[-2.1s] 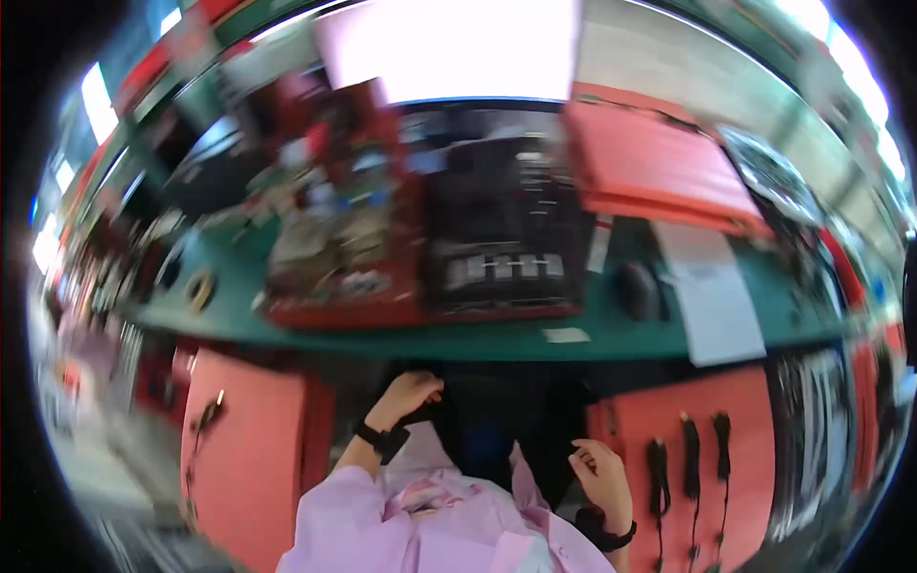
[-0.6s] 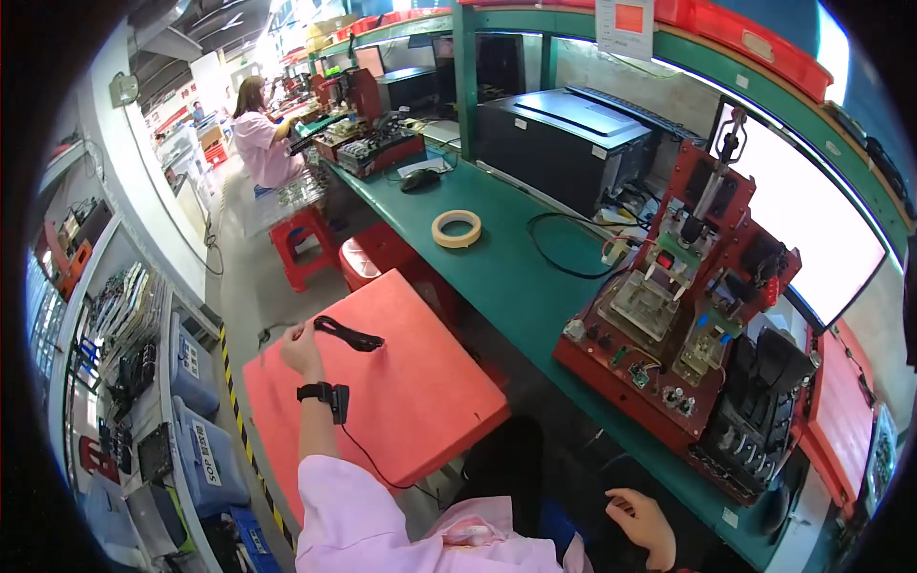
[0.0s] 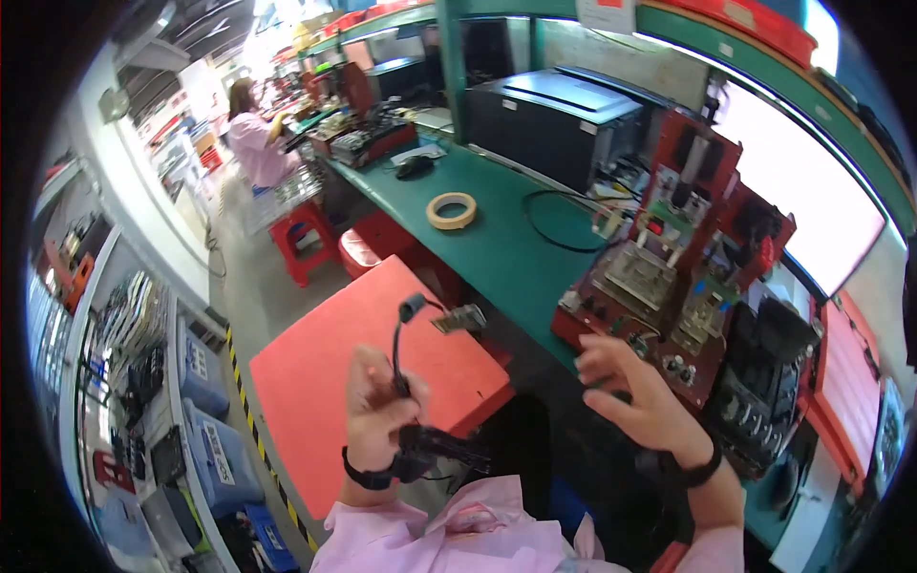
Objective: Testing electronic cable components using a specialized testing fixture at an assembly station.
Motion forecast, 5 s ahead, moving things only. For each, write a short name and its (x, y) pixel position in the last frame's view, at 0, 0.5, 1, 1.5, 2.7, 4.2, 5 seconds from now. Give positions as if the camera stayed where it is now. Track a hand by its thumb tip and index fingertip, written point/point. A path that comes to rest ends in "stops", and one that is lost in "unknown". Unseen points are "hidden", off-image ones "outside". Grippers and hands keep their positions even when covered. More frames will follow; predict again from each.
black USB cable with green circuit board: (410, 415) (533, 427) (559, 391) (569, 364) (560, 366) stops
left hand: (415, 401)/(381, 375) (506, 460)/(494, 430) (550, 412)/(543, 386) (565, 382)/(561, 362) (559, 379)/(572, 360) (552, 384)/(564, 362) (554, 386)/(566, 364)
right hand: (593, 400)/(587, 347) (598, 381)/(584, 381) (644, 314)/(648, 274) (646, 291)/(645, 261) (655, 289)/(647, 259) (645, 291)/(642, 260) (651, 296)/(645, 262)

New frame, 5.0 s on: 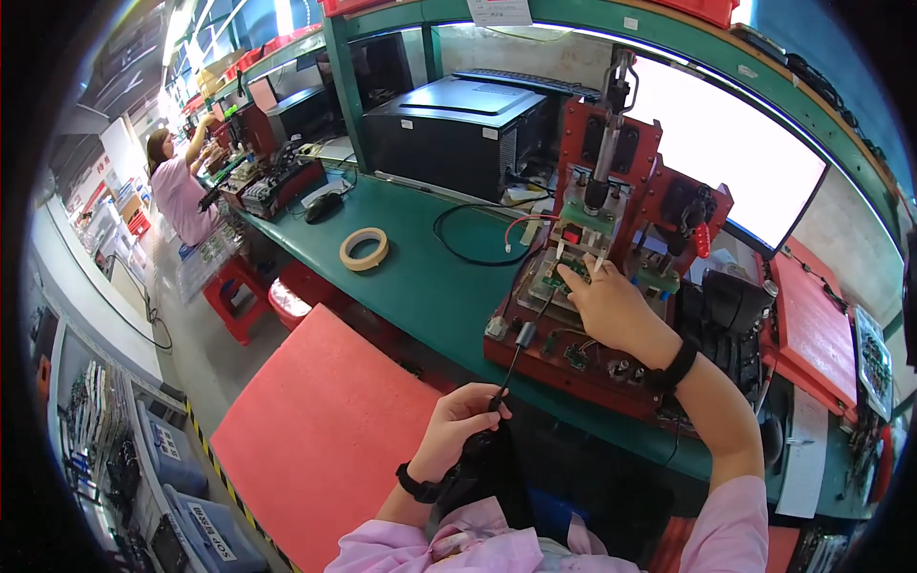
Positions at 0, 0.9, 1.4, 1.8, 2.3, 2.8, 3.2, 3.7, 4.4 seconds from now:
black USB cable with green circuit board: (496, 403) (494, 407) (493, 408) (499, 406) (519, 410) (467, 403) (431, 397) (398, 390) (440, 395)
red-handled toggle clamp lever: (623, 60) (623, 60) (623, 60) (623, 60) (623, 60) (594, 41) (568, 26) (582, 70) (602, 154)
left hand: (497, 418)/(503, 392) (504, 421)/(512, 398) (500, 424)/(507, 401) (501, 421)/(506, 396) (498, 419)/(509, 404) (488, 460)/(503, 434) (438, 471)/(448, 449) (348, 408)/(353, 398) (419, 355)/(412, 328)
right hand: (580, 300)/(567, 267) (582, 300)/(570, 271) (581, 303)/(569, 271) (579, 301)/(568, 270) (578, 303)/(561, 269) (553, 139)/(572, 112) (539, 41)/(564, 9) (583, 112)/(583, 121) (599, 158)/(586, 152)

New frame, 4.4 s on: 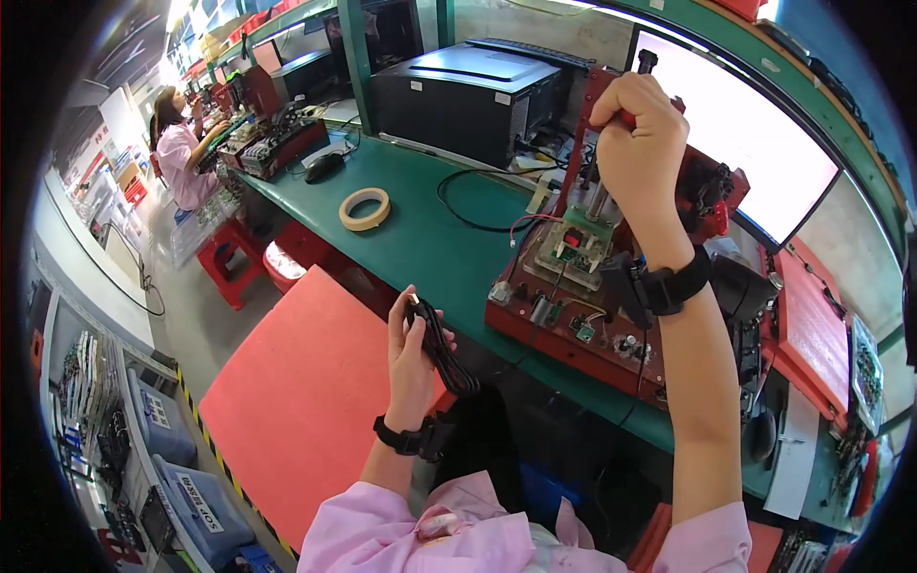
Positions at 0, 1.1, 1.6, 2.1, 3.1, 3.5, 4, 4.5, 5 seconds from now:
black USB cable with green circuit board: (444, 355) (499, 360) (488, 352) (480, 350) (474, 347) stops
pink foam sheet: (315, 394) (315, 394) (315, 394) (315, 394) (315, 394) (315, 394) (317, 397) (290, 409) (175, 299)
left hand: (418, 316)/(412, 289) (496, 331)/(505, 327) (494, 310)/(500, 324) (483, 304)/(488, 324) (462, 316)/(470, 325) (440, 316)/(452, 320) (271, 485)/(256, 476) (224, 501)/(222, 482) (159, 464)/(154, 433)
right hand: (623, 121)/(611, 114) (618, 121)/(610, 112) (611, 114)/(600, 109) stops

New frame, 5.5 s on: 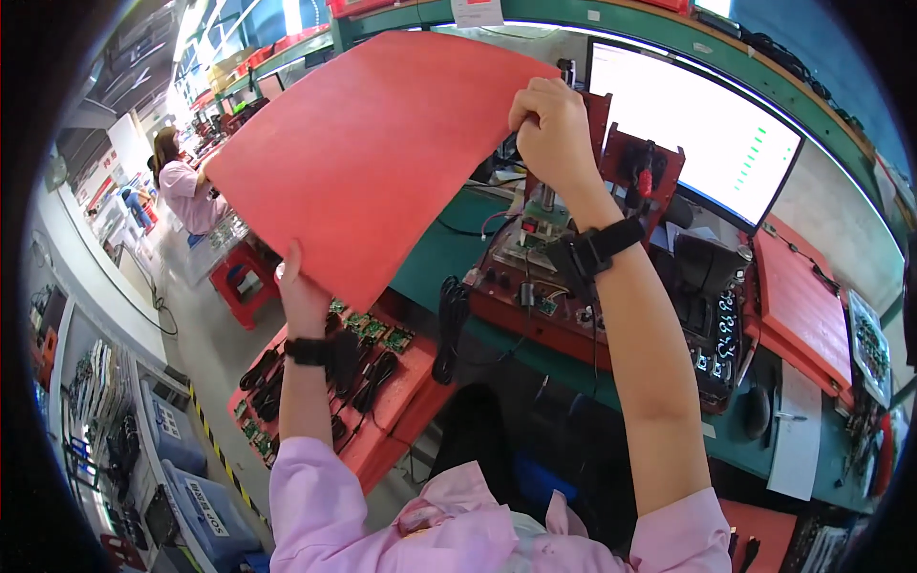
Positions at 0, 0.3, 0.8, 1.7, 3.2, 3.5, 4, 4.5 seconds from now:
pink foam sheet: (370, 150) (407, 142) (429, 118) (429, 108) stops
left hand: (290, 241)/(304, 221) (354, 182)/(377, 179) (374, 164)/(356, 144) (451, 174)/(447, 168) (494, 271)/(497, 254) (490, 274)/(491, 261) (487, 273)/(490, 261) (485, 294)/(485, 277)
right hand: (533, 115)/(527, 121) (539, 118)/(529, 119) (542, 167)/(530, 153) (517, 285)/(515, 273) (501, 279)/(497, 253) (500, 284)/(498, 254) (501, 284)/(500, 266) (510, 287)/(510, 277)

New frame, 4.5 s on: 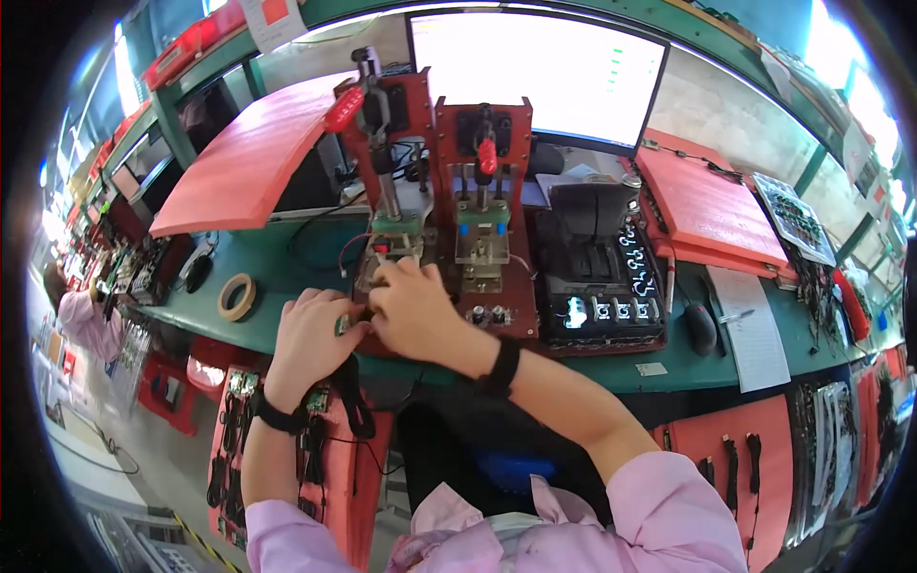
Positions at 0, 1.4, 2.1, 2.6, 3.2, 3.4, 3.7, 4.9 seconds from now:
left hand: (363, 336)/(357, 317) (421, 375)/(400, 342) (427, 380)/(406, 344) (438, 382)/(413, 341) (350, 390)/(349, 352) (307, 326)/(313, 322) (350, 299)/(354, 307) (347, 294)/(346, 311)
right hand: (386, 316)/(382, 306) (417, 337)/(410, 326) (426, 314)/(427, 311) (431, 315)/(425, 310) (464, 339)/(446, 318) (471, 351)/(455, 330) (470, 353)/(456, 331) (483, 321)/(479, 317)

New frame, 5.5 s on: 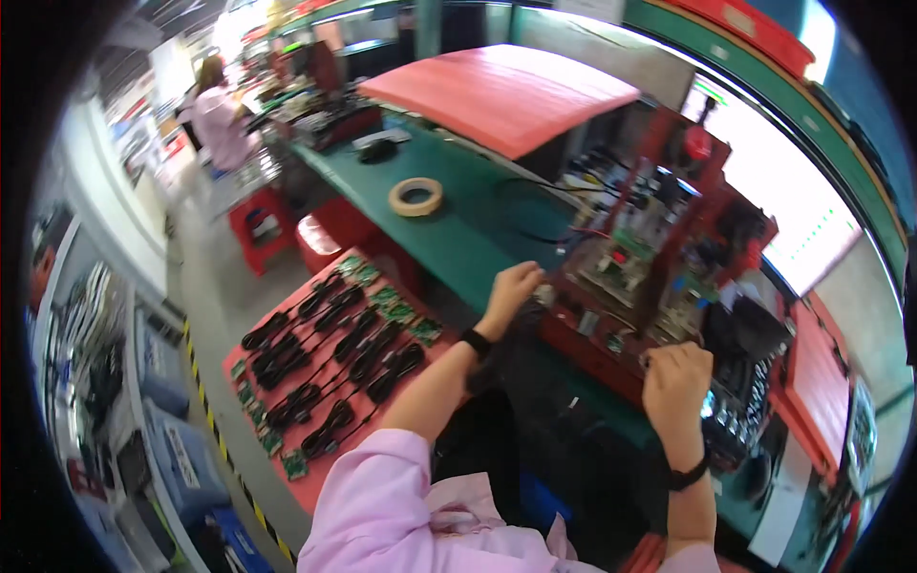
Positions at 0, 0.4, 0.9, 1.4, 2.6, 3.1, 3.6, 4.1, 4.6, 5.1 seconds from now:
left hand: (534, 267)/(529, 274) (537, 269)/(530, 275) (531, 270)/(527, 272) (534, 267)/(526, 278) (502, 283)/(516, 260) (498, 285)/(512, 261) (492, 282)/(507, 256) (497, 280)/(507, 257) (502, 293)/(508, 259) (507, 285)/(510, 260)
right hand: (656, 363)/(652, 354) (671, 365)/(674, 357) (669, 372)/(669, 363) (675, 368)/(674, 363) (692, 393)/(696, 384) (691, 392)/(693, 386) (697, 381)/(697, 383) (695, 391)/(694, 386) (725, 411)/(724, 410) (734, 423)/(735, 418)

